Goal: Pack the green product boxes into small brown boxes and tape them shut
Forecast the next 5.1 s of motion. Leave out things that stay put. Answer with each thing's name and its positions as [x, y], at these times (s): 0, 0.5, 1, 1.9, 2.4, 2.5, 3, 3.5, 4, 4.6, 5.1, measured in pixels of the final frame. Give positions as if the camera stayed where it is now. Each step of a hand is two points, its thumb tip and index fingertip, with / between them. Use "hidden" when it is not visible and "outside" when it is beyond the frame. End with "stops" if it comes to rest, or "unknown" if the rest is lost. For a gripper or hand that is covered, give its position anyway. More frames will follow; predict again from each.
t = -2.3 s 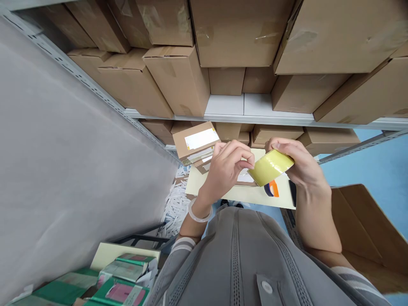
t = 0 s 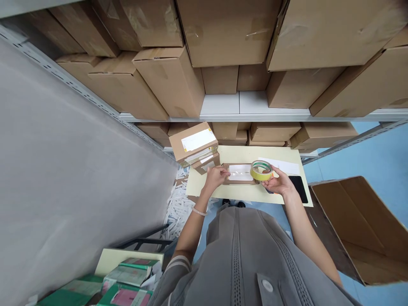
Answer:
yellowish roll of clear tape: [261, 171] [283, 167] [275, 171] [268, 173] [268, 174] [267, 174] [269, 174] [266, 182] stops
orange and blue tape dispenser: [269, 188] [269, 188] [269, 188] [269, 188] [269, 188] [269, 188] [269, 188] [282, 176] [281, 179] [279, 178] [271, 170]
left hand: [229, 173]/[230, 176] [221, 171]/[215, 176] unknown
right hand: [270, 167]/[266, 171] [293, 166]/[294, 165] [282, 170]/[287, 170] [275, 171]/[278, 174] [275, 172]/[275, 175] [274, 172]/[275, 174] [273, 183]/[276, 183] [284, 179]/[286, 185] [272, 185]/[283, 183] [282, 179]/[285, 176] [272, 178]/[275, 166]

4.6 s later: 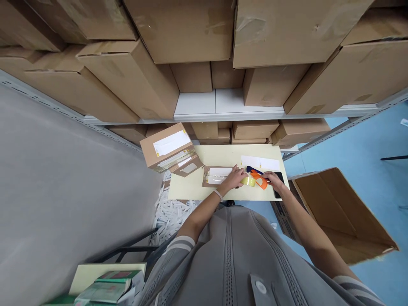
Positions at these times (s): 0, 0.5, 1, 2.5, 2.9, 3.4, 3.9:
orange and blue tape dispenser: [258, 177] [249, 169] [246, 166] [250, 166] [247, 175] [245, 180] [247, 182]
left hand: [242, 184]/[246, 179] [242, 184]/[247, 179] [245, 183]/[247, 176] [243, 186]/[247, 178] [243, 183]/[245, 179] [241, 184]/[242, 184] [238, 190]/[235, 175]
right hand: [261, 177]/[265, 173] [251, 177]/[255, 165] [253, 174]/[254, 161] [254, 178]/[253, 170] [252, 187]/[250, 176] [246, 178]/[247, 185] [248, 180]/[251, 187]

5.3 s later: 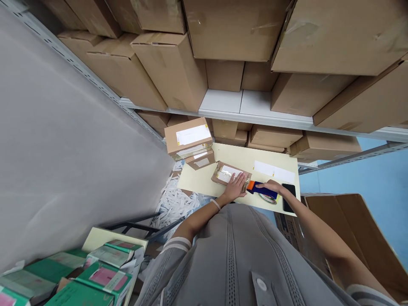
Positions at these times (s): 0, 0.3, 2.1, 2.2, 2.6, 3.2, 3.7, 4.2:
left hand: [247, 193]/[246, 177] [247, 194]/[246, 177] [215, 168]/[219, 170] [214, 169]/[219, 171] [205, 168]/[218, 169] [201, 171]/[212, 170] [210, 182]/[207, 182] [245, 166]/[245, 158]

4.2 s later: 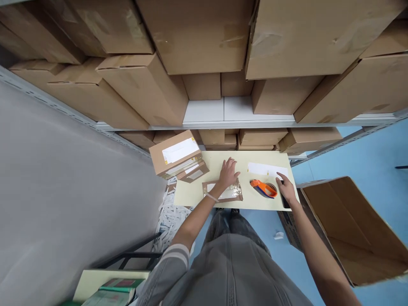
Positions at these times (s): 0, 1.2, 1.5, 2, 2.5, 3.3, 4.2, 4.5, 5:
white adhesive label: [258, 168] [254, 165] [243, 150] [217, 173] [217, 176] [236, 173] [239, 176] [231, 178] [206, 170]
left hand: [239, 172]/[238, 164] [258, 164]/[255, 163] [237, 146]/[237, 152] [206, 169]/[211, 170] [205, 170]/[211, 172] [233, 178]/[243, 167] [234, 183]/[247, 174] [234, 178]/[238, 177] [188, 168]/[194, 173]
right hand: [277, 178]/[276, 173] [269, 170]/[269, 166] [271, 160]/[277, 157] [237, 171]/[236, 177] [236, 176]/[234, 179] [242, 173]/[238, 175] [243, 178]/[241, 178] [237, 181]/[236, 181] [223, 177]/[223, 179]

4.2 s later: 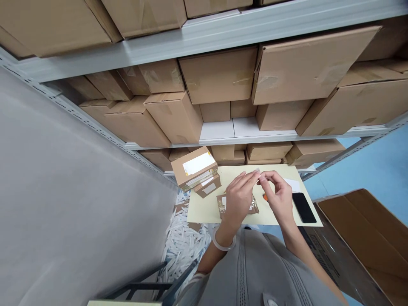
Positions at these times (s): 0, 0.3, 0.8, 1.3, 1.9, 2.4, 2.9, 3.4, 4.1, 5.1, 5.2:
small brown box with white labels: [238, 205] [238, 205] [238, 205] [238, 205] [238, 205] [238, 205] [238, 205] [238, 205] [238, 205] [239, 190] [240, 186]
white adhesive label: [257, 178] [250, 180] [226, 177] [118, 258] outside [69, 304] [197, 192] [238, 189] [233, 198] [237, 183] [238, 180]
white label backing paper: hidden hidden [234, 184] [159, 209] [137, 204] hidden hidden hidden hidden hidden hidden
left hand: [254, 183]/[265, 174] [254, 178]/[256, 178] [214, 172]/[218, 178] [97, 289]/[111, 281] outside [112, 283]/[106, 272] [190, 202]/[180, 191] [228, 187]/[223, 182] [223, 196]/[224, 199] [228, 182]/[228, 179] [230, 179]/[229, 176]
right hand: [261, 178]/[259, 179] [256, 181]/[255, 182] [243, 180]/[243, 182] [177, 200]/[178, 201] [140, 207]/[137, 205] [105, 264]/[103, 258] [214, 176]/[213, 171] [247, 183]/[245, 183] [243, 193]/[247, 198] [246, 180]/[249, 183] [248, 177]/[251, 179]

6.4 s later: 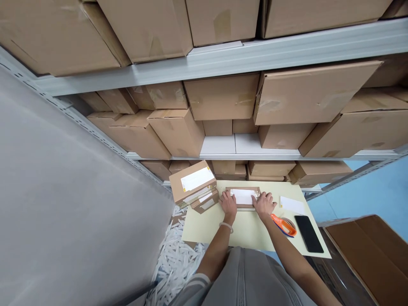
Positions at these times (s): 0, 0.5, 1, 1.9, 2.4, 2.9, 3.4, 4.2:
small brown box with white labels: [244, 199] [244, 199] [244, 199] [245, 202] [240, 213] [239, 213] [297, 223] outside
white adhesive label: [243, 197] [243, 197] [243, 197] [245, 202] [239, 214] [238, 213] [303, 227] outside
left hand: [233, 195]/[230, 193] [244, 194]/[240, 184] [242, 195]/[238, 184] [234, 199]/[227, 194] [227, 212]/[223, 208] unknown
right hand: [255, 195]/[262, 195] [245, 198]/[246, 190] [252, 192]/[258, 185] [260, 197]/[261, 199] [257, 207]/[257, 209] [257, 207]/[255, 207] [336, 235]/[323, 226] outside

